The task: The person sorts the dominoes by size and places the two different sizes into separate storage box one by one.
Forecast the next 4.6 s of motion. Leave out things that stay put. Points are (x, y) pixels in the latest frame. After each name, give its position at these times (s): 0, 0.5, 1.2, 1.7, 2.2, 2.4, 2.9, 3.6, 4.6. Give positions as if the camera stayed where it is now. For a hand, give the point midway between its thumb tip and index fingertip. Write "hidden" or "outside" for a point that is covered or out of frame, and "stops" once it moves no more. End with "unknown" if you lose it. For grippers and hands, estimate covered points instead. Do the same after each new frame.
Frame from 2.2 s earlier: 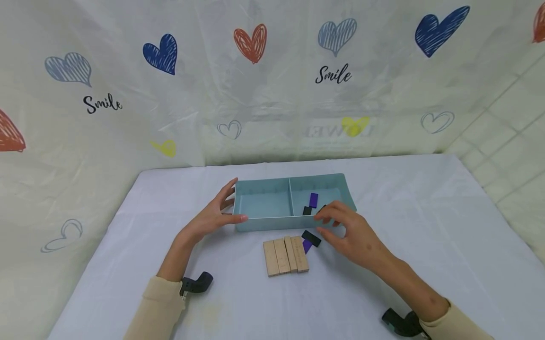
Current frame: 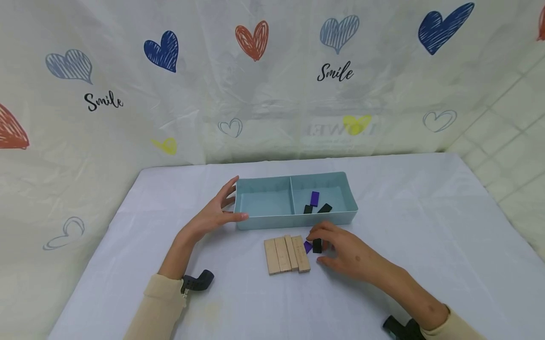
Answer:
black domino: (317, 246) (315, 250) (316, 252) (315, 247) (312, 239) (312, 234) (316, 225) (320, 213) (326, 198)
right hand: (321, 252) (323, 254) (321, 257) (320, 251) (317, 241) (317, 237) (321, 228) (324, 218) (329, 202)

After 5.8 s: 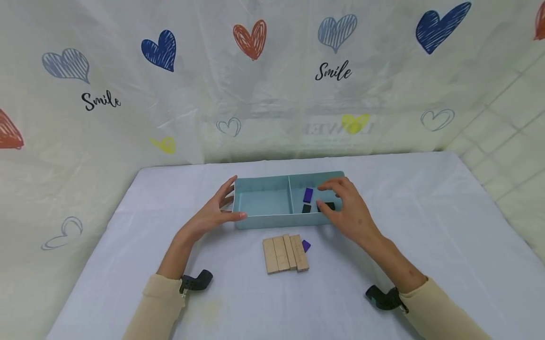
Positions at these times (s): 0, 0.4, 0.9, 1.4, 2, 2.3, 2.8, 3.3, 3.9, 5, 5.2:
right hand: (326, 198) (325, 205) (322, 213) (319, 219) (315, 228) (313, 232) (312, 241) (310, 246) (310, 252) (316, 253) (315, 254)

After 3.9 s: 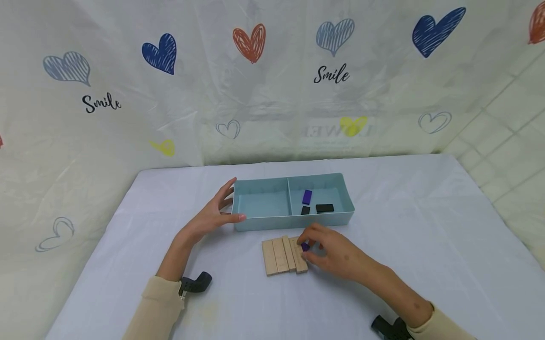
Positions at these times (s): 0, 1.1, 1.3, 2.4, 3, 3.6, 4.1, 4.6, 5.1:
purple domino: (305, 246) (309, 252) (308, 252) (315, 248) (315, 249) (313, 254) (313, 243) (312, 232) (314, 221)
right hand: (309, 253) (314, 254) (314, 255) (322, 252) (325, 253) (320, 258) (321, 247) (319, 238) (321, 226)

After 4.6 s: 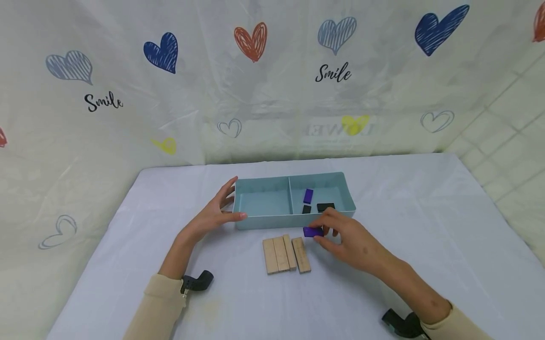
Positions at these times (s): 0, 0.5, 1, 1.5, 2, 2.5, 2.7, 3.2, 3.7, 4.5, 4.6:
purple domino: (313, 231) (315, 220) (319, 210) (320, 203) (322, 199) (318, 208) stops
right hand: (320, 237) (322, 225) (326, 216) (327, 207) (329, 202) (329, 196) (328, 198) (321, 213) (314, 226) (304, 248) (302, 252)

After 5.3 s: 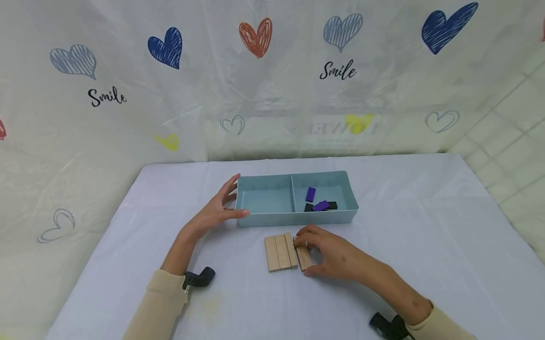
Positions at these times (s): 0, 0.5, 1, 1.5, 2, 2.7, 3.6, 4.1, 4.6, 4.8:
wooden block: (303, 254) (303, 251) (299, 245) (297, 238) (295, 231) (294, 216) (291, 208) (289, 201) stops
right hand: (307, 262) (305, 259) (303, 252) (301, 246) (299, 238) (297, 225) (294, 214) (292, 207) stops

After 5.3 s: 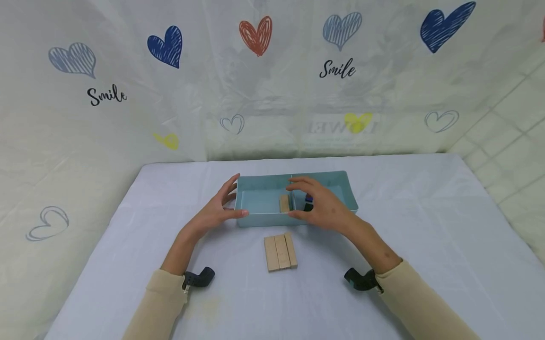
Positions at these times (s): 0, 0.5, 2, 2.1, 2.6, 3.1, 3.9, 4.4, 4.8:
right hand: (295, 203) (300, 205) (299, 229) (299, 230) (296, 237) (295, 248) (294, 259) (294, 257) (294, 253)

